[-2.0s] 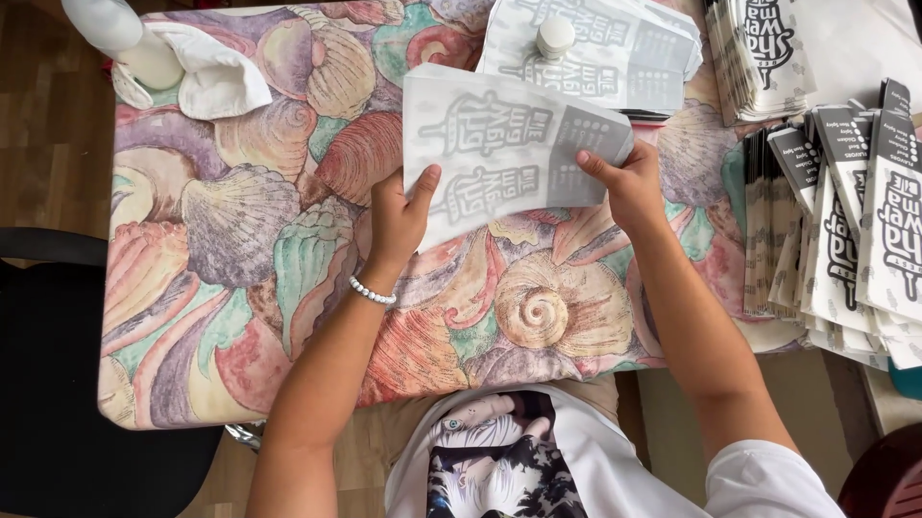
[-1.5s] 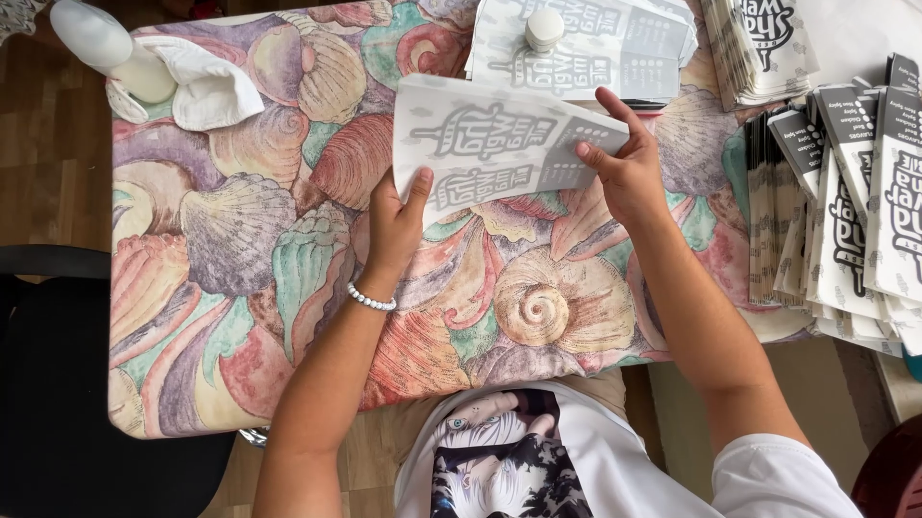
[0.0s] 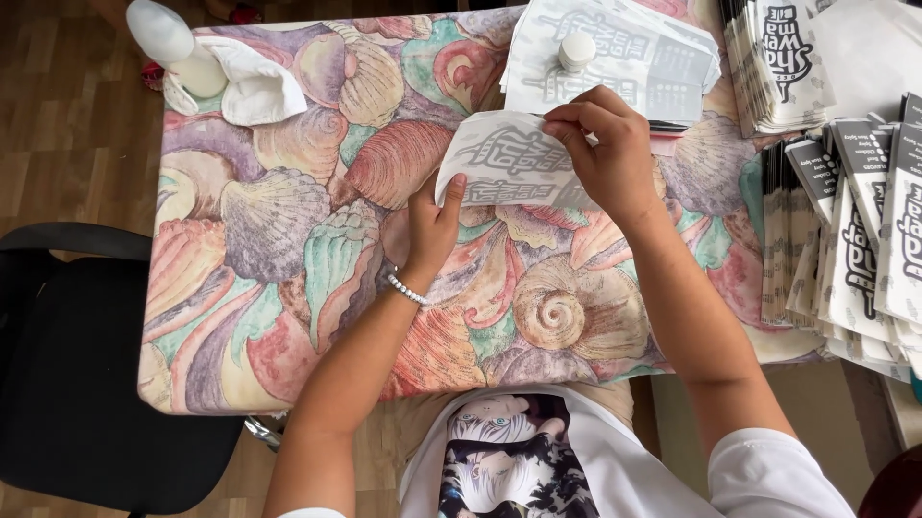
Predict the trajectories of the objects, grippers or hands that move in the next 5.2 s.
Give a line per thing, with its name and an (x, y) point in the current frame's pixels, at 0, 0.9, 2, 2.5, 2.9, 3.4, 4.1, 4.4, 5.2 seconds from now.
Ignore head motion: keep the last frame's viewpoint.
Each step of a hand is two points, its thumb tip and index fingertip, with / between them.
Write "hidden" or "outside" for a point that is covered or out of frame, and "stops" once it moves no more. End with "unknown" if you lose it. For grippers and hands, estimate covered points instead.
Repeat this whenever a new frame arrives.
printed shawarma paper wrapper: (521, 163) (535, 291) (534, 294) (532, 295) (530, 296) (529, 294) (546, 295) stops
left hand: (461, 179)/(465, 160) (470, 220)/(474, 216) (462, 223)/(461, 224) (461, 225)/(466, 231) (464, 224)/(464, 234) (445, 225)/(455, 226) (472, 253)/(492, 228) (473, 252)/(494, 227) (489, 249)/(523, 235)
right hand: (549, 121)/(548, 117) (518, 223)/(521, 224) (531, 226)/(522, 225) (534, 237)/(507, 228) (528, 231)/(502, 230) (527, 231)/(502, 233) (604, 230)/(587, 233) (602, 240)/(587, 235) (603, 243)/(571, 234)

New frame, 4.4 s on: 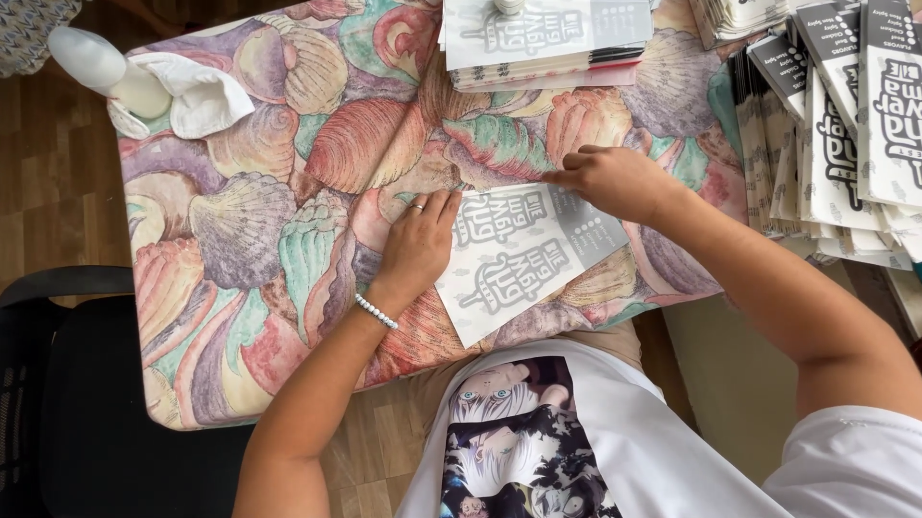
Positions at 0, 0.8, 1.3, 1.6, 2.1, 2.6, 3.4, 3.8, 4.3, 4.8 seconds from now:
left hand: (443, 222)/(459, 192) (458, 216)/(489, 194) (457, 219)/(487, 195) (442, 222)/(466, 200) (452, 221)/(471, 196) (443, 217)/(458, 194) (483, 239)/(463, 198) (473, 231)/(463, 204) (381, 352)/(355, 345) (399, 279)/(388, 266)
right hand: (572, 185)/(555, 183) (570, 187)/(537, 184) (635, 170)/(621, 160) (510, 211)/(499, 198) (524, 204)/(515, 200) (599, 190)/(590, 188) (578, 216)/(566, 189) (492, 212)/(491, 197) stops

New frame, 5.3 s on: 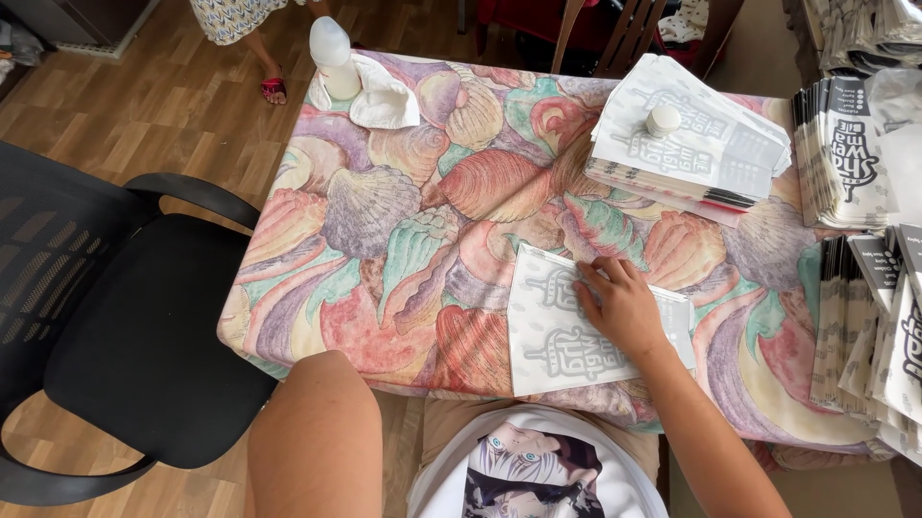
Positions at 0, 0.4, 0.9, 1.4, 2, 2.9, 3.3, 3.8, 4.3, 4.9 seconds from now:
printed shawarma paper wrapper: (588, 327) (591, 340) (589, 335) (591, 329) (587, 333) (640, 232) (649, 241) (644, 237) (643, 285) (622, 275)
left hand: (597, 299)/(600, 272) (609, 281)/(617, 257) (570, 276)/(578, 261) (575, 283)/(578, 269) (605, 297)/(604, 279) (603, 249)/(600, 226) (599, 253)/(602, 239) (591, 247)/(598, 233) (564, 251)/(560, 223) (532, 263)/(536, 260)
right hand: (580, 284)/(582, 268) (583, 289)/(583, 272) (625, 296)/(626, 280) (651, 302)/(652, 298) (719, 320)/(729, 305) (663, 260)/(700, 224) (666, 259)/(676, 258) (662, 262)/(673, 265) (636, 250)/(634, 240) (583, 328)/(580, 322)

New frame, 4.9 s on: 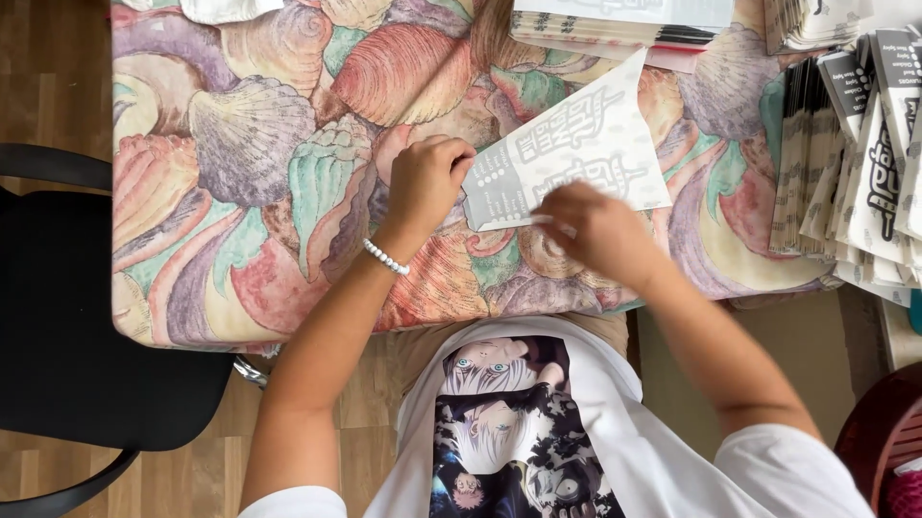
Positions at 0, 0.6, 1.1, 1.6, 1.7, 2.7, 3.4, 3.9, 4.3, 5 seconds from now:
printed shawarma paper wrapper: (573, 155) (588, 184) (580, 185) (582, 184) (582, 185) (592, 184) (601, 172) (588, 173) (591, 177) (597, 178)
left hand: (470, 162)/(475, 157) (493, 233)/(495, 227) (492, 233)/(499, 229) (495, 237)/(505, 234) (491, 236)/(505, 233) (485, 232)/(499, 236) (493, 225)/(503, 238) (499, 223)/(511, 220) (496, 236)/(528, 223) (490, 230)/(512, 232)
right hand: (537, 228)/(534, 221) (543, 238)/(540, 235) (535, 223)/(532, 226) (553, 224)/(547, 224) (570, 223)/(562, 221) (618, 218)/(617, 215) (512, 194)/(516, 196) (665, 116)/(662, 135) (621, 211)/(611, 212) (638, 210)/(629, 206)

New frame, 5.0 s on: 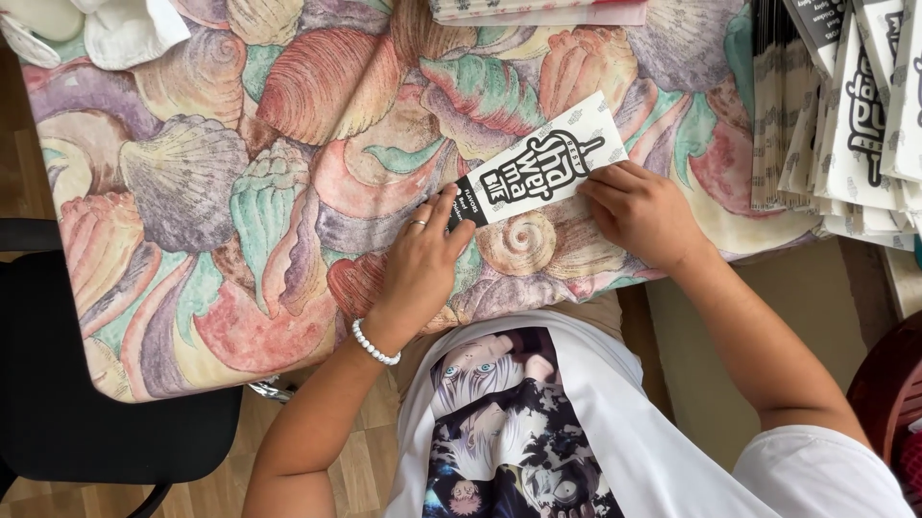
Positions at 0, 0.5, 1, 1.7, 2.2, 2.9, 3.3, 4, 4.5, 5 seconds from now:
printed shawarma paper wrapper: (536, 171) (537, 168) (542, 165) (578, 184) (534, 189) outside outside stops
left hand: (442, 239)/(466, 236) (452, 232)/(469, 227) (454, 231)/(484, 212) (494, 197)/(506, 194) (433, 216)/(456, 201) (322, 305)/(343, 247) (459, 2)/outside outside outside outside
right hand: (594, 193)/(585, 189) (534, 154)/(522, 151) (562, 205)/(554, 202) (518, 209)/(521, 169) (629, 197)/(658, 148) outside (523, 15)/outside outside outside outside

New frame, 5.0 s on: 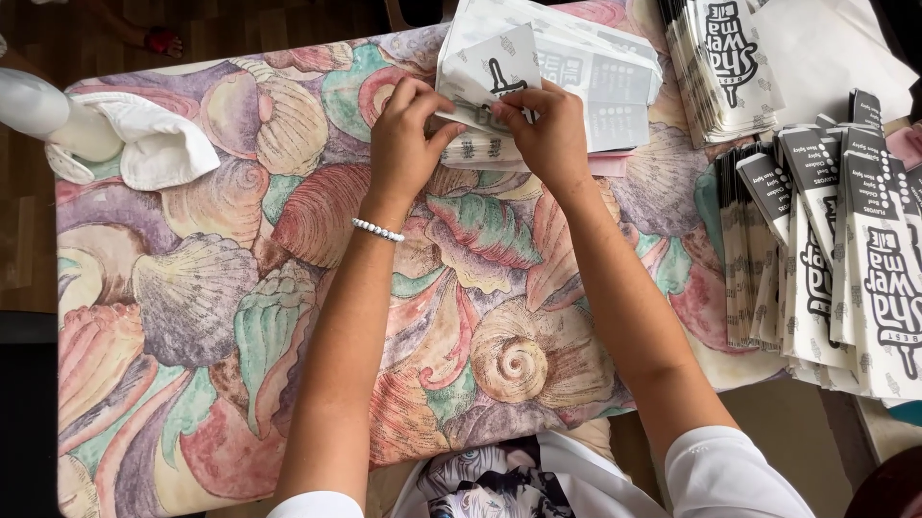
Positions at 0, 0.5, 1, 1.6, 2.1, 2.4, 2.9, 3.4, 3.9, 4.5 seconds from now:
printed shawarma paper wrapper: (547, 79) (547, 79) (542, 89) (543, 76) (524, 90) (495, 172) (496, 203) (482, 217) (477, 202) (480, 194)
small white bottle: (509, 80) (510, 79) (511, 78) (498, 139) (508, 93) (514, 70) stops
left hand: (465, 126)/(448, 108) (463, 122)/(453, 102) (447, 123)/(436, 67) (479, 57)/(458, 83) (410, 106)/(443, 131) (417, 213)/(420, 195) (429, 244)/(413, 214) (416, 240)/(419, 224) (406, 232)/(407, 213) (400, 226)/(403, 205)
right hand: (493, 106)/(499, 104) (488, 114)/(500, 109) (529, 75)/(519, 90) (478, 158)/(497, 135) (578, 129)/(584, 130) (559, 166)/(578, 148) (571, 186)/(585, 175) (569, 208)/(586, 145) (562, 199)/(573, 153) (559, 199)/(572, 149)

